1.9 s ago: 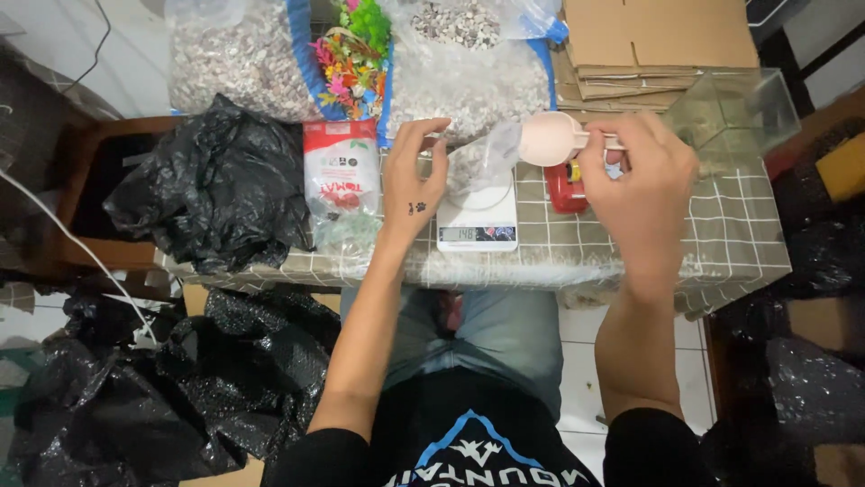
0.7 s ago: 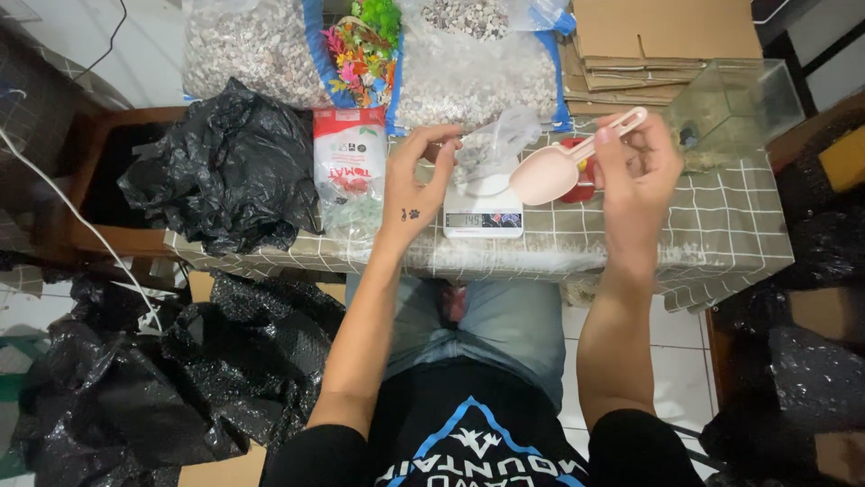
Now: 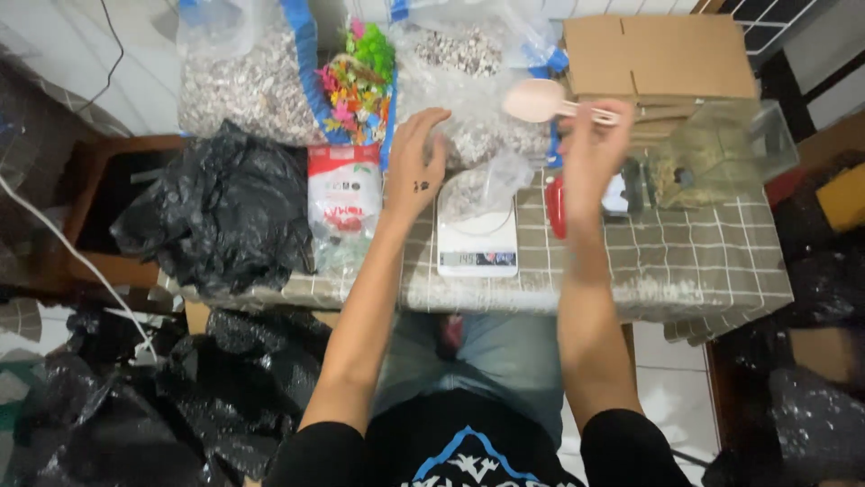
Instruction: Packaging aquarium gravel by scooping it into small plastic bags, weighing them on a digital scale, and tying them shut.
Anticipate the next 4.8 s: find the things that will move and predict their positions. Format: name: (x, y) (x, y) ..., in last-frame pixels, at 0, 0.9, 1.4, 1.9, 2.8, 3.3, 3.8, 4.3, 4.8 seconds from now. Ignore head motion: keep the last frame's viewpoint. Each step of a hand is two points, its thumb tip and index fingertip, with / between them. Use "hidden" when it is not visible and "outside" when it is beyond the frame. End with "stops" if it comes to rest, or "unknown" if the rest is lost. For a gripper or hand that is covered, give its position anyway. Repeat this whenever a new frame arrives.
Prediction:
pale pink plastic scoop: (550, 104) (498, 60) (584, 88) (560, 170) (596, 169) (502, 100) outside outside outside
left hand: (439, 136)/(450, 115) (465, 116)/(467, 107) (463, 130)/(466, 108) (441, 162)/(452, 152) (431, 166)/(446, 158) (468, 111)/(471, 106) outside outside (452, 93)/(448, 77)
right hand: (586, 105)/(595, 102) (524, 74)/(521, 65) (623, 94)/(622, 93) (583, 162)/(584, 174) (663, 147)/(654, 154) (507, 105)/(565, 31) (450, 12)/outside (449, 5)/outside (498, 90)/(493, 61)

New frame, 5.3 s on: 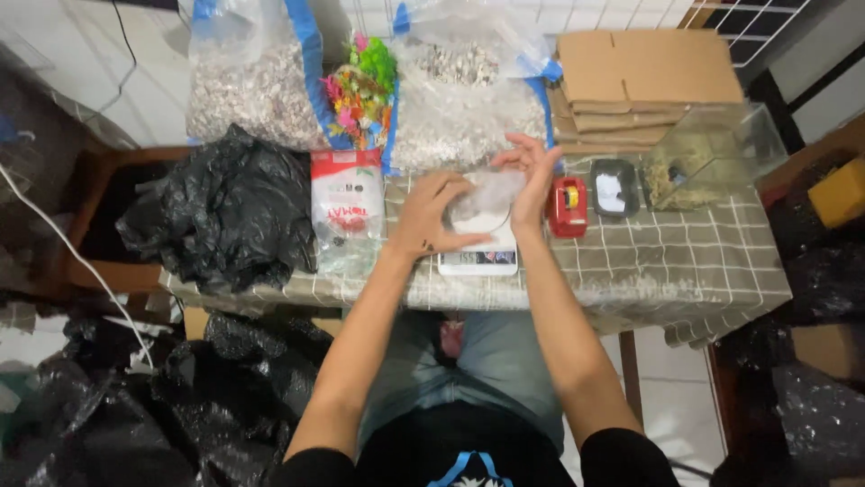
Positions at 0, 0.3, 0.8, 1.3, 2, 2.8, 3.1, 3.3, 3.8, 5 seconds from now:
small clear plastic bag of gravel: (481, 203) (454, 177) (466, 183) (465, 185) (465, 205) (469, 215) (472, 214) (477, 213) (468, 216) (468, 210)
left hand: (461, 179)/(464, 168) (467, 209)/(456, 181) (483, 216)/(445, 152) (481, 207)/(417, 133) (451, 189)/(438, 144) (444, 182)/(455, 186) (453, 190)/(456, 195) (450, 190)/(453, 202) (446, 189)/(446, 202) (442, 187)/(443, 191)
right hand: (546, 139)/(505, 137) (520, 173)/(497, 175) (496, 170)/(491, 182) (484, 174)/(483, 189) (477, 172)/(483, 171) (523, 162)/(521, 165) (531, 155)/(523, 162) (538, 155)/(531, 153) (494, 166)/(488, 159) (510, 167)/(525, 149)

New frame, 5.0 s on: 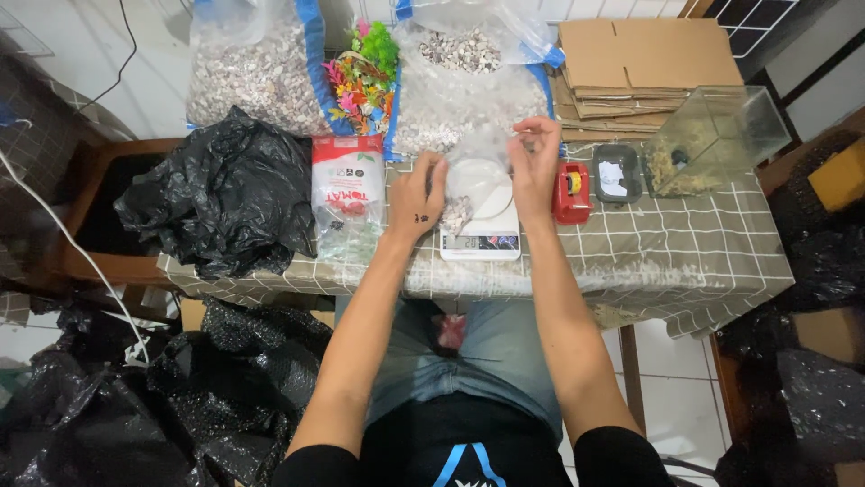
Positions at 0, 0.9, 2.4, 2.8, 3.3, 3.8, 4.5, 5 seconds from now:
small clear plastic bag of gravel: (469, 189) (469, 188) (463, 198) stops
left hand: (443, 164)/(444, 168) (437, 159)/(440, 167) (434, 193)/(414, 157) (443, 198)/(438, 196) (416, 194)/(431, 209) (425, 199)/(427, 209) (437, 180)/(446, 197) (427, 179)/(457, 152)
right hand: (512, 143)/(527, 124) (512, 132)/(532, 140) (477, 174)/(477, 173) (472, 177)/(470, 181) (473, 179)/(475, 187) (476, 175)/(478, 182) (483, 177)/(473, 176) (491, 183)/(472, 179)

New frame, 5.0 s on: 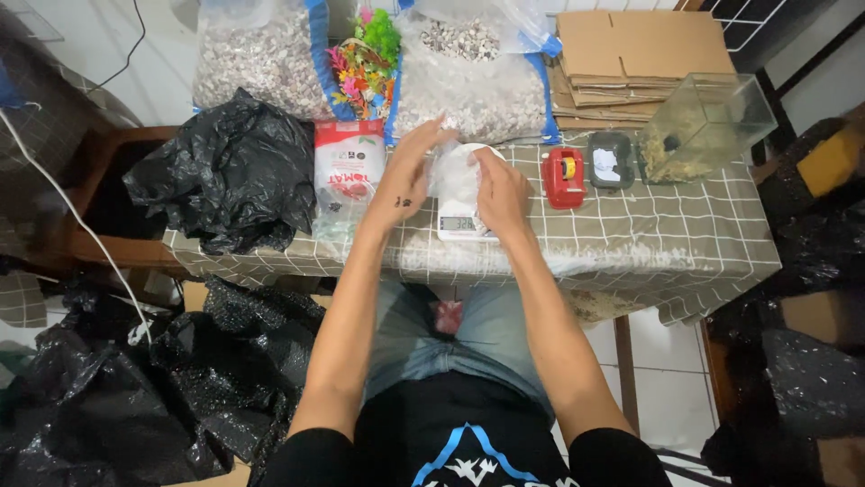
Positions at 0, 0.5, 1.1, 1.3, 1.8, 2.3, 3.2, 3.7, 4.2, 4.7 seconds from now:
left hand: (426, 159)/(455, 131) (451, 165)/(451, 159) (431, 152)/(424, 154) (425, 146)/(433, 145) (429, 166)/(431, 144) (431, 165)/(427, 172) (449, 180)/(410, 150) (379, 150)/(391, 155) (417, 168)/(414, 166) (411, 165)/(402, 176)
right hand: (488, 165)/(469, 162) (485, 165)/(468, 168) (479, 168)/(464, 171) (480, 167)/(465, 168) (486, 165)/(470, 150) (487, 161)/(473, 147) (486, 155)/(482, 155) (477, 160)/(476, 165) (479, 158)/(478, 168) (501, 154)/(487, 168)

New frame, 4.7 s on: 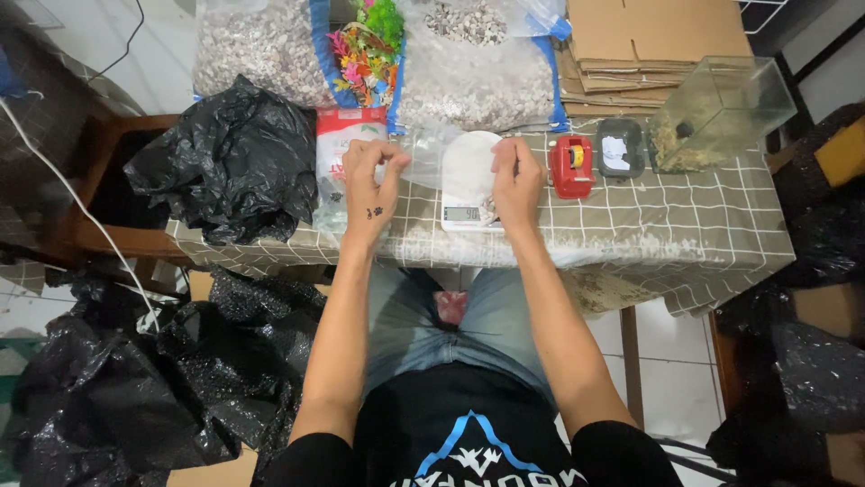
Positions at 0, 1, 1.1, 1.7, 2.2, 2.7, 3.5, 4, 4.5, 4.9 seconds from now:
small clear plastic bag of gravel: (459, 173) (459, 167) (459, 167) (467, 162) (474, 138) (477, 157) (483, 156) (480, 153) (480, 155) (488, 158)
left hand: (413, 154)/(404, 165) (383, 76)/(389, 89) (376, 85)/(383, 90) (390, 89)/(412, 83) (479, 154)/(473, 140) (458, 153)/(462, 152) (483, 173)/(479, 157) (475, 160)/(459, 142) (460, 151)/(464, 152) (470, 176)/(486, 154)
right hand: (506, 142)/(492, 156) (480, 152)/(480, 157) (490, 149)/(491, 150) (493, 146)/(495, 150) (490, 141)/(490, 129) (480, 153)/(491, 166) (499, 141)/(497, 140) (490, 151)/(491, 132) (497, 147)/(498, 143) (523, 139)/(530, 135)

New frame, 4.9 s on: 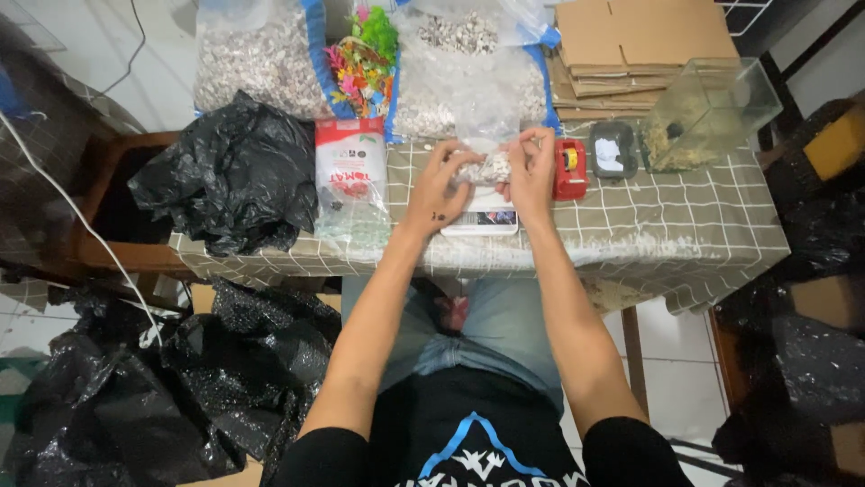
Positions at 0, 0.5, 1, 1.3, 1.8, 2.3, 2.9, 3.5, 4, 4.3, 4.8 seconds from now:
left hand: (467, 180)/(482, 158) (463, 163)/(461, 148) (454, 157)/(451, 151) (462, 158)/(450, 150) (464, 166)/(421, 110) (447, 159)/(454, 158) (459, 164)/(465, 141) (460, 155)/(458, 152) (468, 162)/(467, 150) (464, 158)/(462, 141) (457, 97)/(458, 80)
right hand: (517, 143)/(524, 138) (470, 167)/(483, 136) (516, 151)/(500, 133) (488, 152)/(495, 143) (499, 157)/(511, 116) (489, 157)/(487, 152) (518, 143)/(517, 139) (495, 148)/(498, 147) (489, 154)/(487, 152) (490, 152)/(494, 147) (535, 88)/(540, 76)

